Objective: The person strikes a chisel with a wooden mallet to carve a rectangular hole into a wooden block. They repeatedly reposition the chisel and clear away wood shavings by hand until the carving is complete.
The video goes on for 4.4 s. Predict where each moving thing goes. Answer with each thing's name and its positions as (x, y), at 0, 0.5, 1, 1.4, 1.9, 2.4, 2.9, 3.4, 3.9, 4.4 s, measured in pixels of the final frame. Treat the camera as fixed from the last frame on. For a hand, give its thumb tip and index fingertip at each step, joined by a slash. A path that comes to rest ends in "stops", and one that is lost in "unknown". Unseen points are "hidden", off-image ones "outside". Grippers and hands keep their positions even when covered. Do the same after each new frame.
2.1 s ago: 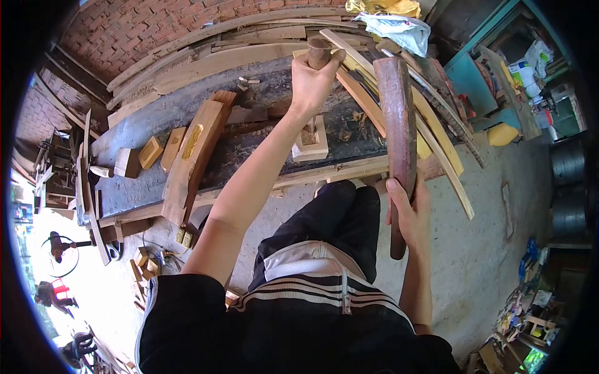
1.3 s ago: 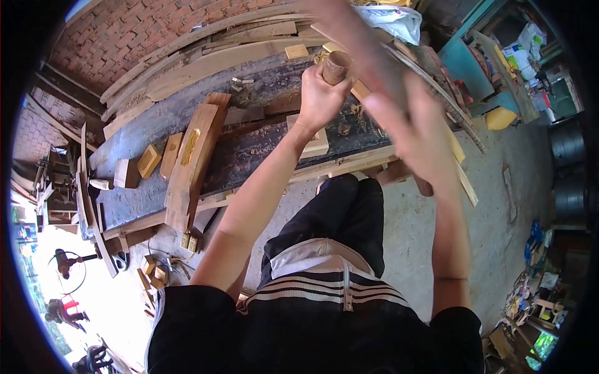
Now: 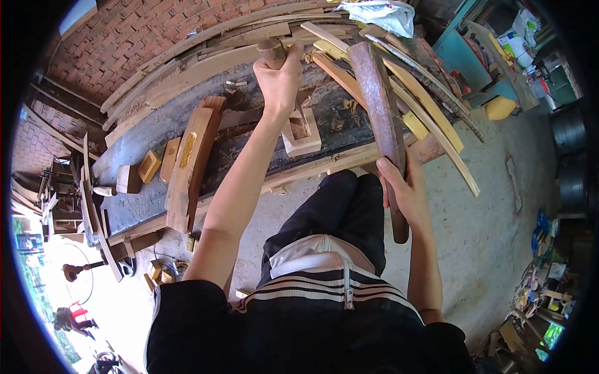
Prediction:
dark wooden mallet: (386, 131) (380, 132) (406, 82) (378, 50) (366, 118) (384, 156) (381, 153) (380, 111) (333, 32) (349, 106)
wooden-handled chisel: (283, 83) (284, 83) (302, 80) (300, 82) (280, 85) (271, 89) (270, 81) (293, 77) (286, 80) (268, 84)
right hand: (382, 158)/(384, 158) (376, 159)/(379, 161) (392, 97)/(392, 88) (346, 77)/(366, 56) (364, 132)/(361, 138) (382, 166)/(379, 176) (380, 168)/(376, 176) (376, 127)/(372, 127) (328, 69)/(347, 37) (341, 134)/(345, 113)

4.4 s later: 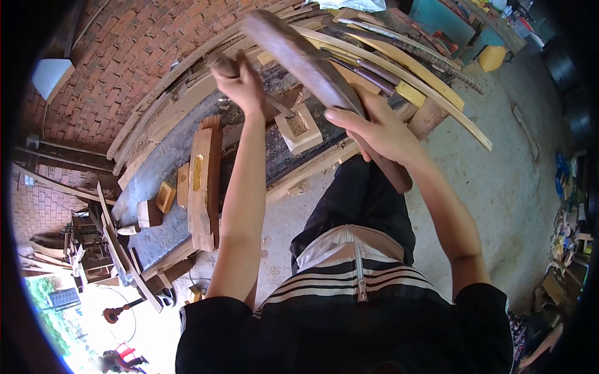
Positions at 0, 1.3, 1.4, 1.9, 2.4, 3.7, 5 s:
dark wooden mallet: (328, 89) (294, 54) (288, 38) (339, 104) (383, 118) (396, 73) (381, 106)
wooden-handled chisel: (253, 91) (268, 91) (265, 87) (236, 111) (253, 95) (289, 97) (268, 88)
left hand: (244, 56)/(235, 59) (274, 53)/(258, 55) (273, 56)/(255, 57) (206, 90)/(204, 96) (228, 54)/(238, 75) (311, 72)/(303, 87) (276, 46)/(276, 68)
right hand: (327, 117)/(329, 98) (304, 80)/(320, 50) (297, 78)/(312, 46) (343, 131)/(348, 117) (384, 140)/(386, 138) (386, 118)/(390, 104) (379, 155)/(389, 138)

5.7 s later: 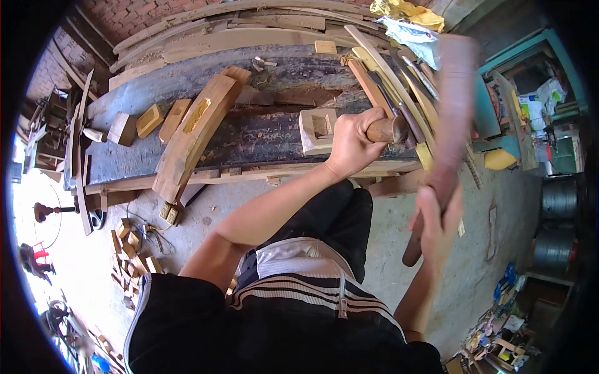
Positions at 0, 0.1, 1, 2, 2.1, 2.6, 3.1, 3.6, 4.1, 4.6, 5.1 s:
dark wooden mallet: (450, 150) (494, 158) (425, 172) (420, 151) (426, 157) (420, 176) (412, 145) (427, 173) (424, 178) (419, 171) (468, 147)
wooden-handled chisel: (367, 132) (367, 132) (336, 86) (358, 125) (337, 95) (341, 92) (365, 136) (329, 86) (342, 88) (349, 90) (354, 96)
left hand: (388, 138)/(379, 128) (388, 138)/(381, 128) (368, 68)/(358, 85) (378, 124)/(375, 123) (366, 74)/(362, 85) (375, 80)/(360, 96) (392, 141)/(390, 130) (360, 54)/(344, 68) (380, 62)/(352, 81) (389, 77)/(374, 83) (390, 86)/(379, 85)
right hand: (426, 187)/(438, 170) (449, 197)/(453, 175) (405, 210)/(412, 198) (398, 200)/(414, 177) (405, 206)/(416, 184) (402, 215)/(411, 201) (398, 192)/(421, 173) (409, 206)/(412, 199) (407, 208)/(409, 203) (403, 201)/(406, 196) (450, 169)/(452, 150)

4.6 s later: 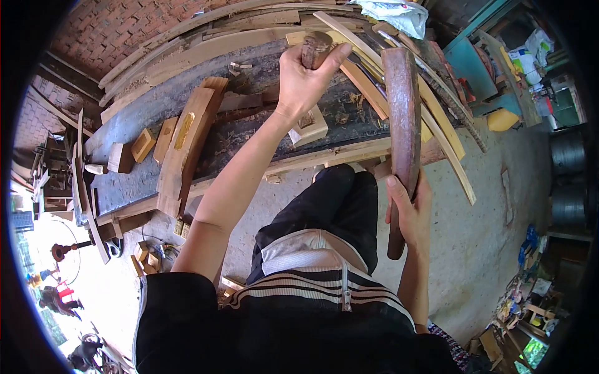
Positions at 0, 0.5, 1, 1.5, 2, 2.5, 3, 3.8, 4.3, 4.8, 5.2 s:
dark wooden mallet: (404, 142) (442, 103) (405, 82) (388, 128) (406, 129) (409, 92) (378, 119) (389, 133) (381, 77) (396, 115) (390, 155)
wooden-handled chisel: (311, 74) (318, 79) (300, 85) (281, 82) (310, 77) (308, 81) (274, 100) (305, 79) (324, 87) (308, 84) (280, 76)
left hand: (347, 50)/(336, 61) (352, 60)/(342, 61) (327, 67)/(321, 73) (294, 38)/(285, 56) (339, 55)/(327, 72) (341, 55)/(324, 68) (284, 65)/(277, 83) (329, 48)/(316, 60) (355, 69)/(342, 76) (328, 67)/(324, 68) (293, 33)/(279, 53)
right hand: (391, 177)/(396, 171) (423, 131)/(427, 111) (369, 104)/(397, 65) (377, 170)/(386, 148) (391, 156)/(397, 136) (379, 103)/(400, 73) (368, 158)/(377, 140) (384, 163)/(386, 153) (373, 116)/(395, 93) (383, 146)/(395, 119) (382, 183)/(387, 175)

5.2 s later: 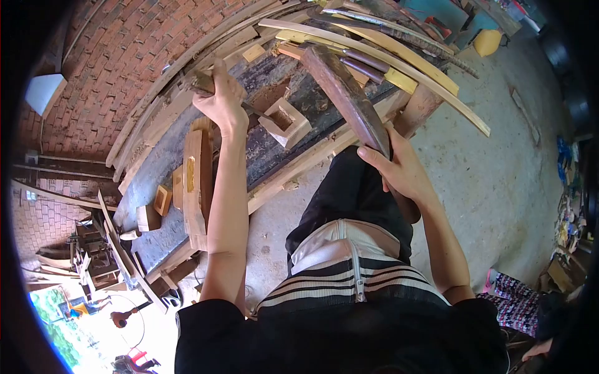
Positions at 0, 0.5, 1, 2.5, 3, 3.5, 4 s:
dark wooden mallet: (361, 120) (352, 84) (298, 54) (377, 121) (377, 125) (384, 60) (356, 13)
wooden-handled chisel: (229, 98) (253, 86) (251, 90) (240, 94) (255, 83) (281, 77) (284, 83)
left hand: (220, 60)/(220, 80) (267, 54)/(262, 66) (266, 65)/(262, 77) (225, 55)/(233, 72) (267, 43)/(262, 58) (302, 48)/(290, 49) (307, 60)/(290, 55)
right hand: (362, 150)/(371, 140) (345, 113)/(355, 99) (284, 96)/(303, 56) (373, 143)/(382, 137) (374, 148)/(383, 141) (372, 105)/(382, 93) (344, 68)/(353, 34)

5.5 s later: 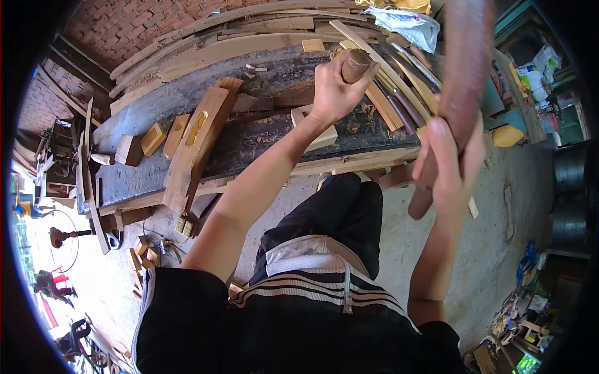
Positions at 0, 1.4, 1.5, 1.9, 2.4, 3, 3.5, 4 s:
dark wooden mallet: (460, 103) (415, 173) (412, 173) (412, 173) (414, 176) (407, 165) (406, 108) (411, 126)
wooden-handled chisel: (343, 83) (254, 151) (248, 152) (269, 83) (305, 82) (318, 83) (350, 99) (312, 83)
left hand: (376, 68)/(362, 63) (318, 148)/(302, 104) (316, 153)/(303, 108) (320, 62)/(300, 67) (327, 44)/(320, 64) (352, 55)/(338, 66) (383, 93)/(375, 74) (344, 61)/(339, 64)
right hand: (440, 117)/(436, 99) (406, 191)/(406, 190) (403, 191)/(405, 191) (401, 191)/(403, 191) (404, 194)/(405, 191) (397, 183)/(400, 182) (398, 147)/(410, 127) (396, 164)/(397, 152)

